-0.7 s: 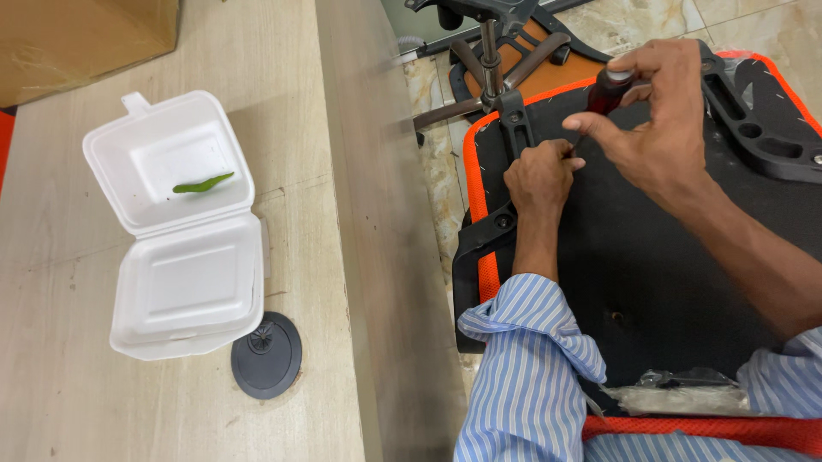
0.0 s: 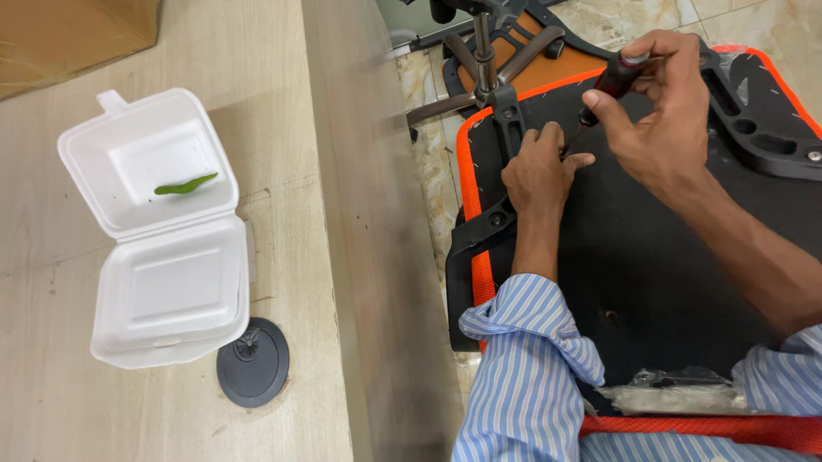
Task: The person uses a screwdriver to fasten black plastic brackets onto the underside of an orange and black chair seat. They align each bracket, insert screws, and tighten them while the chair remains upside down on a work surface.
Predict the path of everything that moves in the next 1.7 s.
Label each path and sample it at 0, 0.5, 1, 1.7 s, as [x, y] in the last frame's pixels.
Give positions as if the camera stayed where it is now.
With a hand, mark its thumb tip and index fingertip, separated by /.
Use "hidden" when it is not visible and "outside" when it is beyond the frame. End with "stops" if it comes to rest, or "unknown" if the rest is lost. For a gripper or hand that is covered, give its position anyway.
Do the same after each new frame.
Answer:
screwdriver with dark red and black handle: [602, 94] [591, 96] [593, 96] [634, 75]
left hand: [586, 158]/[557, 150] [586, 159]/[557, 158] [578, 149]/[560, 153] [603, 145]/[576, 152]
right hand: [584, 99]/[629, 48] [597, 107]/[614, 51] [578, 117]/[622, 60] [629, 86]/[684, 26]

